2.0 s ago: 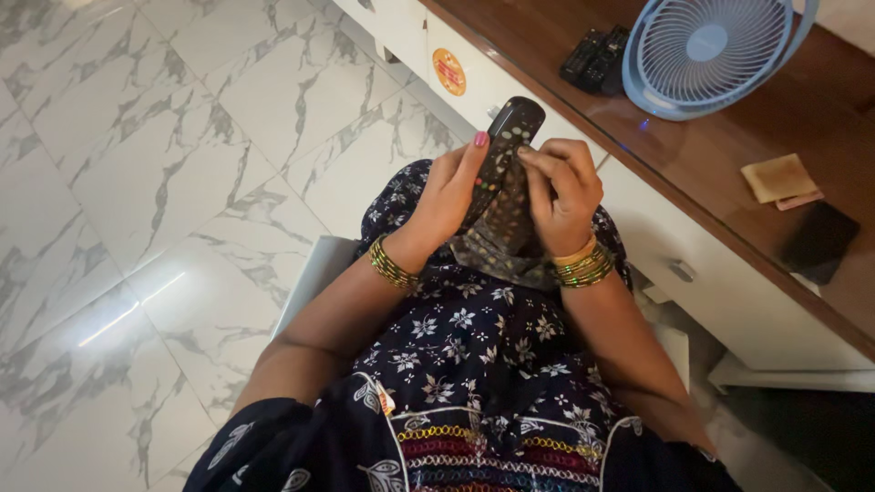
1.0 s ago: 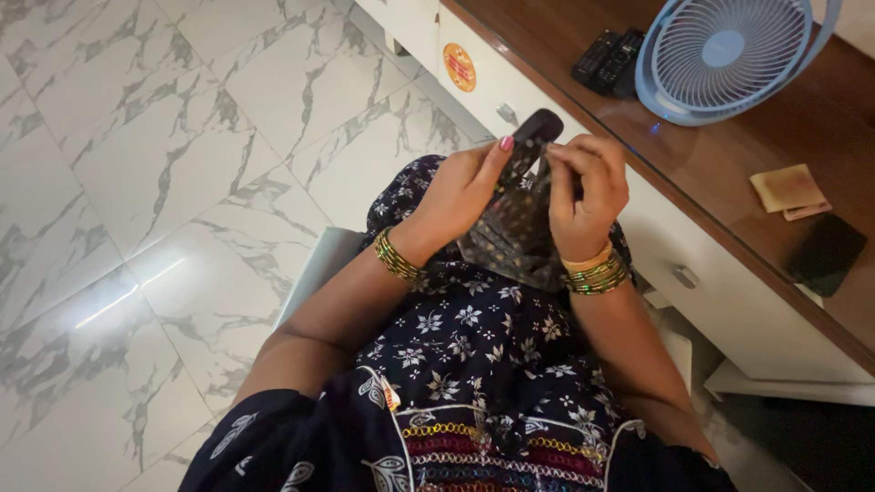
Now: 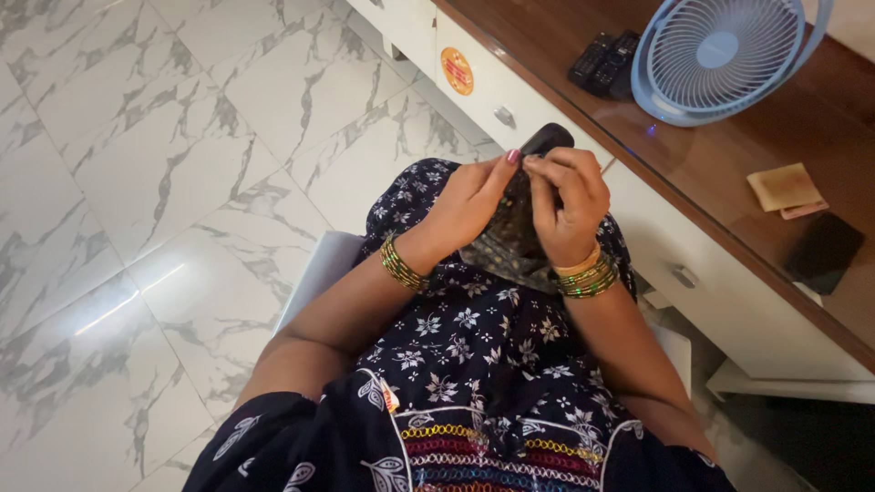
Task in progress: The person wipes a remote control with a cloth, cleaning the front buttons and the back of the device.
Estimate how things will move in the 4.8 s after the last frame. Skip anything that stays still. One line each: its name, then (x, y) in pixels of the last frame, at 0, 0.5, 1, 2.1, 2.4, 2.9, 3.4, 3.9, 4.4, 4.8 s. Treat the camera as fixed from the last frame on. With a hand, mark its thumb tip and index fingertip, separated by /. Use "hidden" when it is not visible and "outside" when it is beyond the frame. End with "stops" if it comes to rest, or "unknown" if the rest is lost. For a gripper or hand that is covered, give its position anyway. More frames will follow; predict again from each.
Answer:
black remote control with coloured buttons: (521, 175) (503, 163) (500, 164) (493, 160) (482, 152) (495, 151) (493, 149) (494, 161) (507, 155) (502, 154)
left hand: (511, 156)/(516, 172) (490, 140)/(499, 169) (478, 138)/(511, 156) (519, 180)/(514, 156) (512, 174)/(501, 143) (517, 176)/(509, 141) (520, 178)/(512, 145) (487, 130)/(517, 142) (509, 147)/(515, 140) (512, 154)/(507, 127)
right hand: (531, 163)/(535, 161) (533, 159)/(536, 158) (546, 161)/(544, 156) (531, 173)/(532, 166) (530, 174)/(536, 165) (536, 174)/(526, 184) (555, 154)/(562, 158) (562, 147)/(563, 142) (540, 157)/(543, 151) (537, 157)/(539, 151)

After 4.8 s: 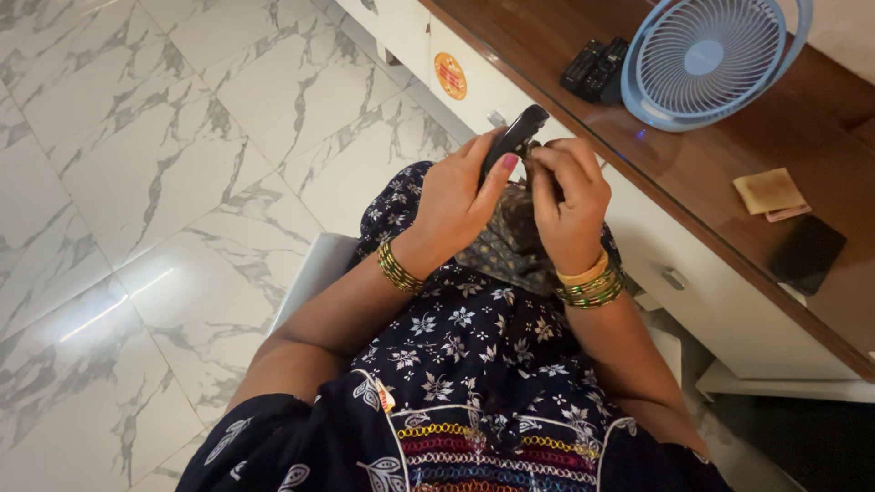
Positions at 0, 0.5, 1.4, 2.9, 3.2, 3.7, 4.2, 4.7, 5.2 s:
black remote control with coloured buttons: (500, 157) (500, 164) (502, 158) (502, 154) (493, 152) (466, 133) (493, 152) (501, 154) (487, 147)
left hand: (510, 156)/(505, 130) (513, 162)/(508, 142) (510, 155)/(506, 139) (505, 153)/(503, 130) (491, 138)/(499, 132) (442, 118)/(479, 122) (472, 135)/(507, 143) (487, 145)/(509, 134) (466, 137)/(499, 140)
right hand: (535, 160)/(537, 154) (532, 168)/(528, 160) (531, 161)/(530, 157) (518, 175)/(520, 171) (501, 179)/(501, 173) (494, 190)/(486, 180) (501, 181)/(498, 161) (520, 182)/(515, 159) (498, 182)/(492, 156)

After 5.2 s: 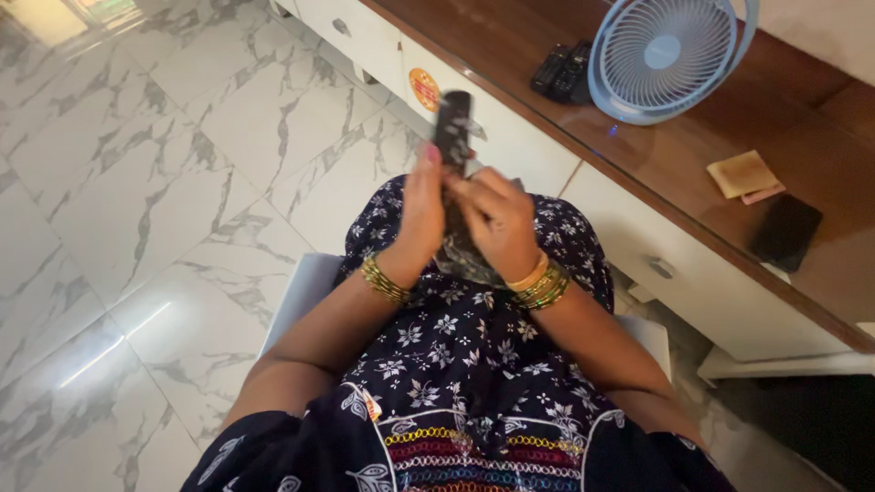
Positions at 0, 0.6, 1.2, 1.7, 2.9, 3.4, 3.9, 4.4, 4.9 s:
black remote control with coloured buttons: (451, 156) (444, 152) (372, 128) (416, 145) (393, 135) (379, 134) (397, 141) stops
dark dotted cloth: (463, 246) (462, 243) (464, 242) (454, 247) (444, 249) (457, 249) stops
left hand: (429, 148)/(463, 149) (428, 142)/(455, 138) (335, 119)/(381, 104) (383, 124)/(424, 123) (350, 128)/(411, 121) (333, 118)/(395, 109) (354, 123)/(401, 110) (365, 126)/(422, 128) (359, 129)/(411, 124)
right hand: (463, 188)/(452, 165) (468, 195)/(450, 176) (458, 206)/(439, 191) (449, 207)/(433, 188) (441, 228)/(406, 195) (454, 212)/(427, 179) (447, 219)/(419, 198) (449, 222)/(421, 200) (444, 228)/(417, 206)

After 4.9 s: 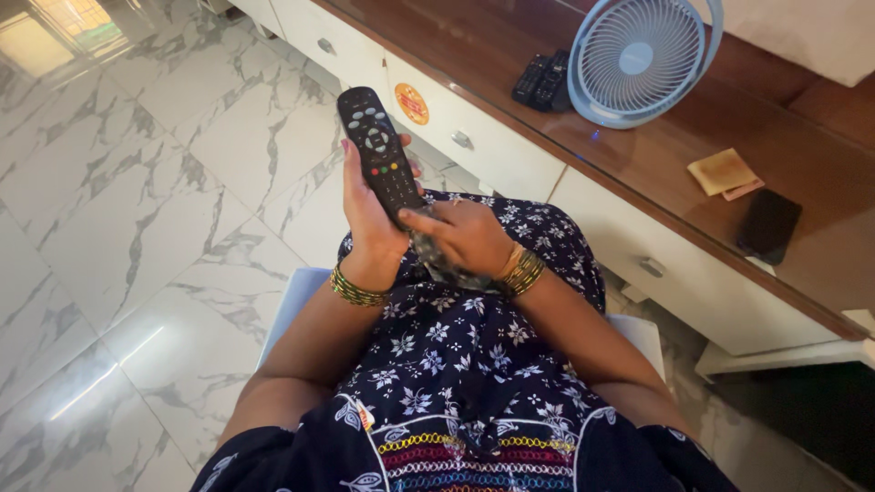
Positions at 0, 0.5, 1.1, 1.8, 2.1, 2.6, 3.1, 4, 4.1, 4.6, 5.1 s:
black remote control with coloured buttons: (381, 159) (380, 154) (438, 177) (434, 180) (451, 191) (432, 172) (459, 188) (415, 174) (423, 170) (440, 182) (461, 203)
dark dotted cloth: (440, 260) (436, 256) (456, 266) (451, 266) (468, 253) (457, 257) (463, 269) (423, 272) (432, 270) (449, 265) (480, 255)
left hand: (341, 143)/(392, 136) (340, 135)/(397, 133) (414, 151)/(440, 148) (416, 153)/(438, 154) (438, 164)/(464, 166) (404, 150)/(421, 139) (454, 180)/(438, 138) (386, 145)/(426, 157) (396, 145)/(438, 161) (421, 146)/(449, 172) (446, 166)/(479, 189)
right hand: (429, 236)/(401, 216) (428, 238)/(398, 220) (439, 231)/(418, 219) (436, 231)/(413, 216) (493, 180)/(508, 126) (465, 196)/(473, 147) (468, 188)/(468, 164) (419, 235)/(399, 213) (427, 228)/(407, 207) (445, 196)/(444, 188) (486, 167)/(482, 159)

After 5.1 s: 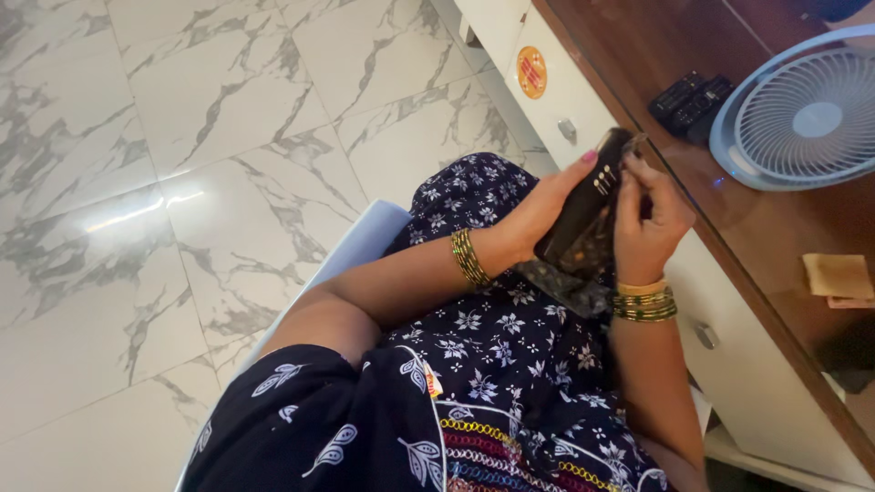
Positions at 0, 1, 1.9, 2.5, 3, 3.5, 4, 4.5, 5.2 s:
black remote control with coloured buttons: (585, 197) (543, 151) (536, 143) (549, 147) (570, 193) (572, 193) (557, 165) (537, 144) (546, 165)
dark dotted cloth: (582, 257) (523, 248) (517, 244) (533, 249) (570, 248) (571, 255) (547, 253) (536, 240) (546, 251)
left hand: (588, 153)/(609, 190) (532, 117)/(561, 132) (523, 104)/(559, 105) (546, 102)/(570, 135) (578, 149)/(597, 185) (577, 152)/(588, 192) (560, 123)/(587, 142) (555, 109)/(547, 123) (552, 127)/(564, 131)
right hand: (631, 170)/(631, 160) (532, 214)/(524, 197) (529, 218)/(518, 205) (547, 201)/(542, 187) (619, 167)/(621, 153) (608, 177)/(605, 158) (554, 210)/(539, 189) (539, 206)/(542, 201) (551, 205)/(541, 184)

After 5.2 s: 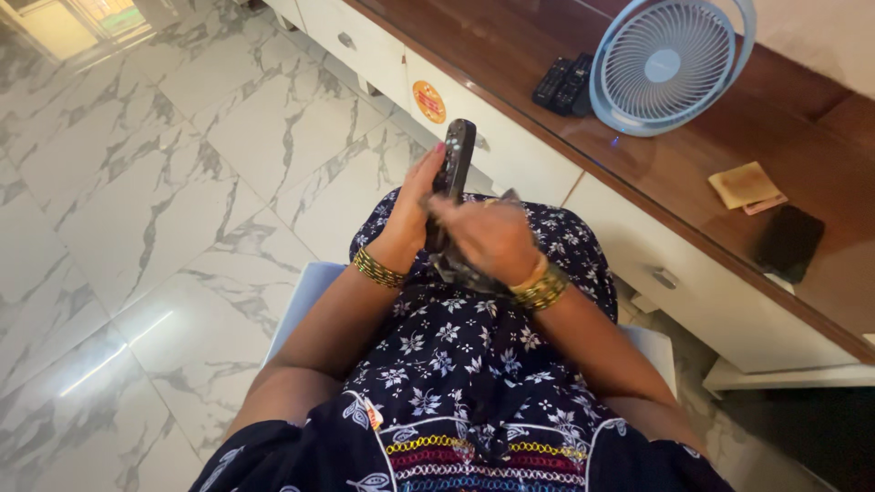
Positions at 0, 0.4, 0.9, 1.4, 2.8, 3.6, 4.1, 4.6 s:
black remote control with coloured buttons: (448, 184) (468, 211) (451, 189) (448, 192) (460, 200) (451, 194) (457, 195) (451, 184)
dark dotted cloth: (462, 262) (493, 247) (467, 263) (486, 256) (472, 262) stops
left hand: (440, 151)/(455, 150) (471, 175)/(488, 176) (438, 153)/(456, 158) (444, 152)/(452, 152) (430, 165)/(460, 164) (431, 157)/(460, 167) (436, 163)/(466, 168) (430, 153)/(456, 149)
right hand: (454, 220)/(435, 205) (518, 160)/(513, 145) (452, 217)/(443, 204) (498, 186)/(488, 178) (449, 206)/(445, 195) (463, 204)/(457, 194) (461, 206)/(457, 196) (471, 202)/(468, 192)

